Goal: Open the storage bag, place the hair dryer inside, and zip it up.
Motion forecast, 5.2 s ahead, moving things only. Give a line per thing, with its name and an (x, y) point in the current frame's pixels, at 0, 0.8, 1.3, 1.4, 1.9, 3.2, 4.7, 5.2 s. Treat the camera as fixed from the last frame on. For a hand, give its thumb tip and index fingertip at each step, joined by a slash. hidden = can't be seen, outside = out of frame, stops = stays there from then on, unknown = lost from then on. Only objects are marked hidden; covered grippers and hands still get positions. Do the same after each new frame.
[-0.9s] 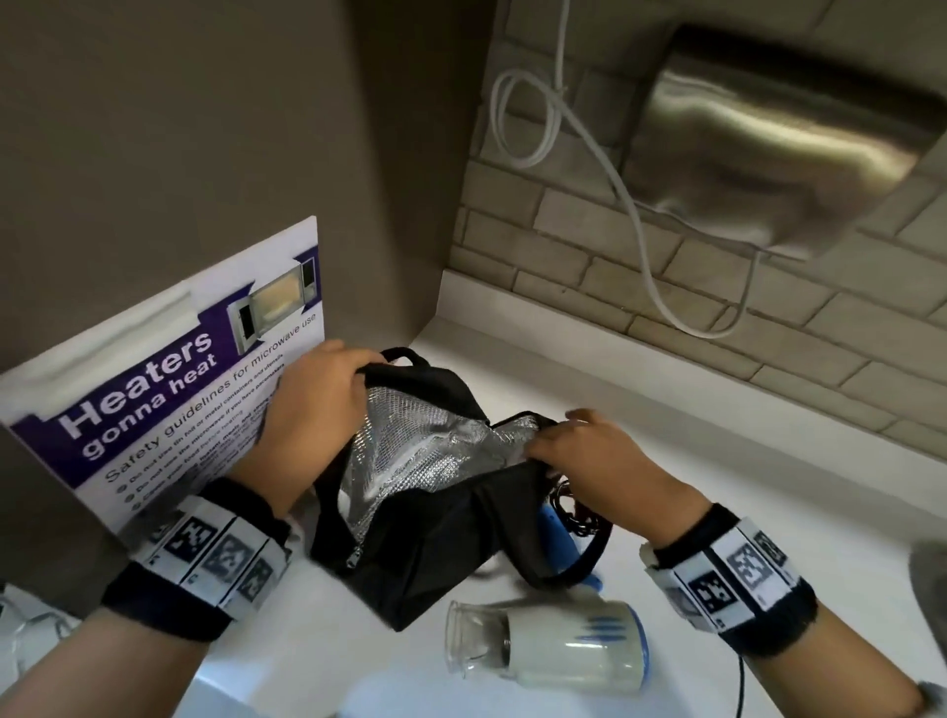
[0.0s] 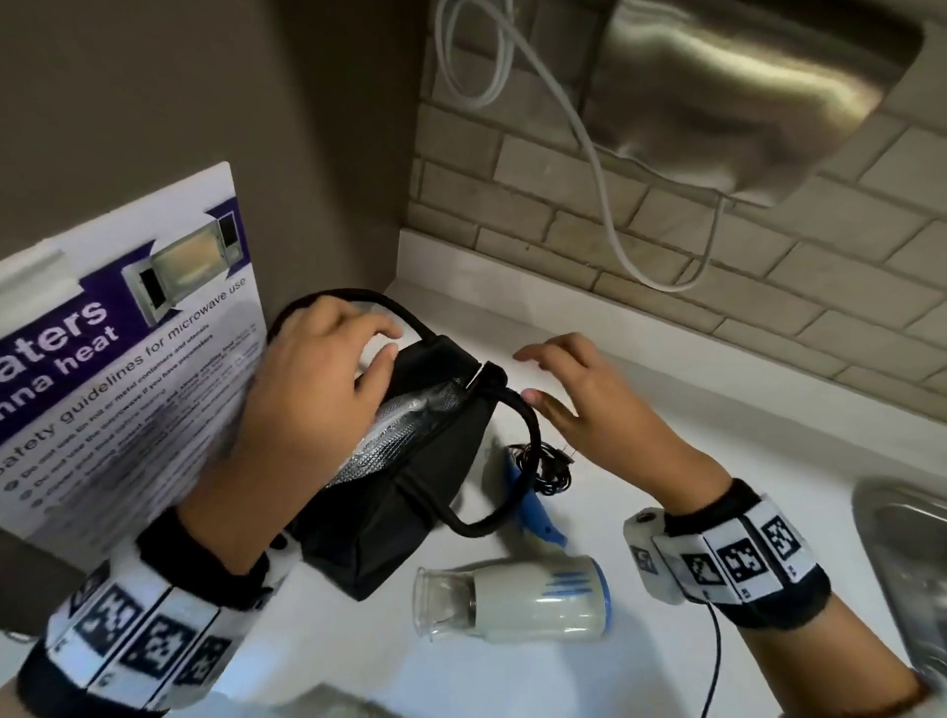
black insulated storage bag: (397, 466) (397, 466) (397, 466) (397, 466) (397, 466) (410, 509) (393, 493) (384, 472)
white and blue hair dryer: (530, 595) (552, 595) (629, 595) (665, 581) (554, 417) (348, 555) (368, 480) (366, 453)
left hand: (390, 350)/(397, 334) (523, 653)/(555, 550) (617, 663)/(650, 515) (655, 659)/(682, 491) (522, 536)/(574, 352) (345, 393)/(387, 360) (335, 387)/(371, 349) (330, 383)/(366, 343)
right hand: (524, 395)/(515, 359) (546, 501)/(522, 460) (598, 452)/(594, 413) (618, 420)/(610, 398) (601, 462)/(555, 412) (422, 443)/(409, 449) (425, 488)/(432, 476) (429, 397)/(442, 407)

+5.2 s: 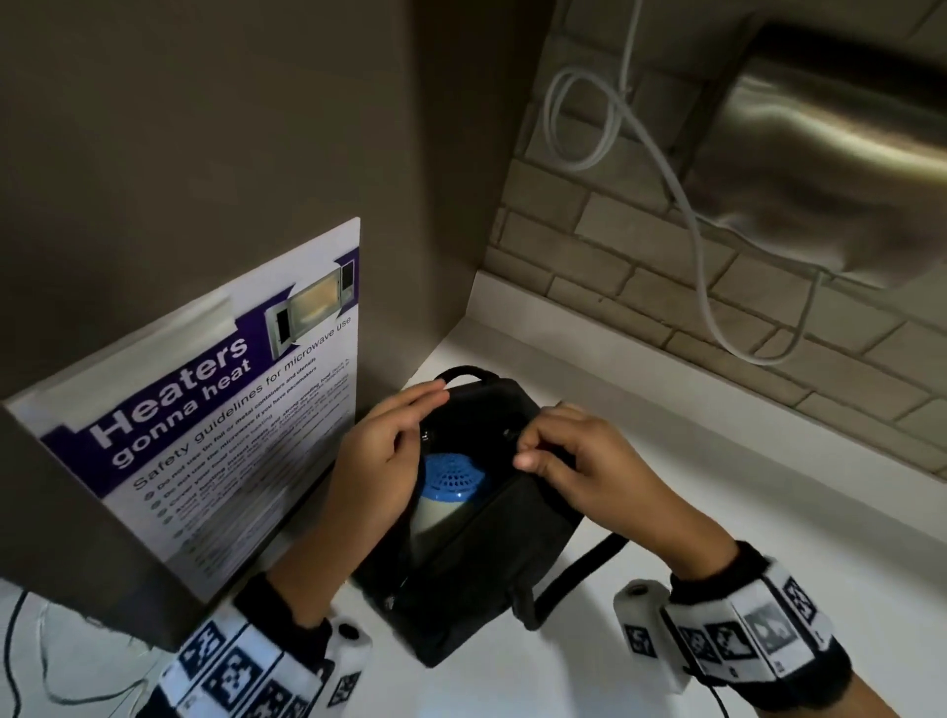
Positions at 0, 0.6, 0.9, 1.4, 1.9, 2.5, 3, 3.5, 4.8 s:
black insulated storage bag: (466, 526) (468, 558) (461, 553) (458, 554) (474, 537) (474, 536) (473, 535) (488, 527) (485, 545)
white and blue hair dryer: (444, 500) (446, 508) (444, 485) (426, 511) (452, 498) (428, 500) (435, 492) (480, 473) hidden
left hand: (413, 424)/(452, 388) (437, 483)/(449, 418) (432, 495)/(444, 438) (426, 466)/(409, 464) (427, 483)/(419, 462) (416, 512)/(393, 558) (412, 580)/(404, 591) (401, 538)/(383, 560) (474, 492)/(459, 494)
right hand: (512, 453)/(521, 462) (439, 524)/(461, 464) (421, 505)/(463, 470) (425, 457)/(479, 444) (548, 427)/(551, 411) (457, 483)/(487, 473) (436, 502)/(464, 481) (412, 540)/(414, 527) (515, 456)/(518, 467)

